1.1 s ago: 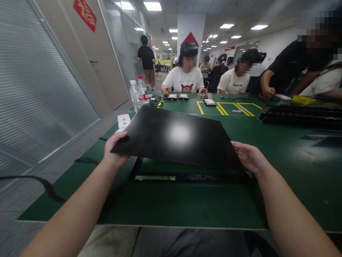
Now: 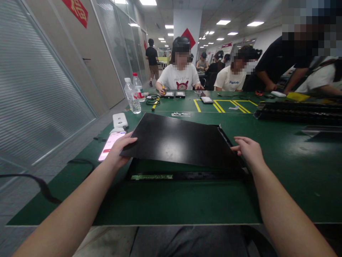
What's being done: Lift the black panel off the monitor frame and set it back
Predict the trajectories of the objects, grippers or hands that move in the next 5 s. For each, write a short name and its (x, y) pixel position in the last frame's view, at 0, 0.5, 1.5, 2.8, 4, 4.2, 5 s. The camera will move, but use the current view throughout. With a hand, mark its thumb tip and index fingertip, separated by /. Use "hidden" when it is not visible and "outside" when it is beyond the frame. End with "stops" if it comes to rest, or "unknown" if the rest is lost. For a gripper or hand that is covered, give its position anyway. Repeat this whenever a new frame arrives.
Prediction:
left hand: (138, 140)/(139, 136) (142, 142)/(145, 135) (143, 138)/(146, 137) (146, 141)/(144, 136) stops
right hand: (235, 141)/(233, 139) (238, 140)/(234, 140) (236, 142)/(233, 142) (232, 145)/(229, 145) stops

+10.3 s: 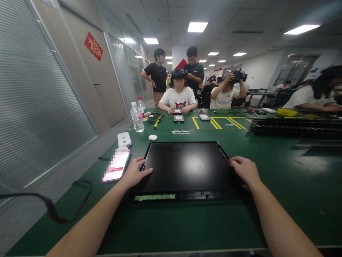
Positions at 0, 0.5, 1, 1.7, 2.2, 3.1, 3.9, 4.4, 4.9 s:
right hand: (232, 162)/(229, 163) (233, 162)/(229, 163) (233, 162)/(229, 163) (233, 162)/(229, 163) (233, 162)/(229, 163) (231, 173)/(226, 171) (236, 185)/(238, 174) (235, 185)/(235, 175) (236, 184)/(234, 176)

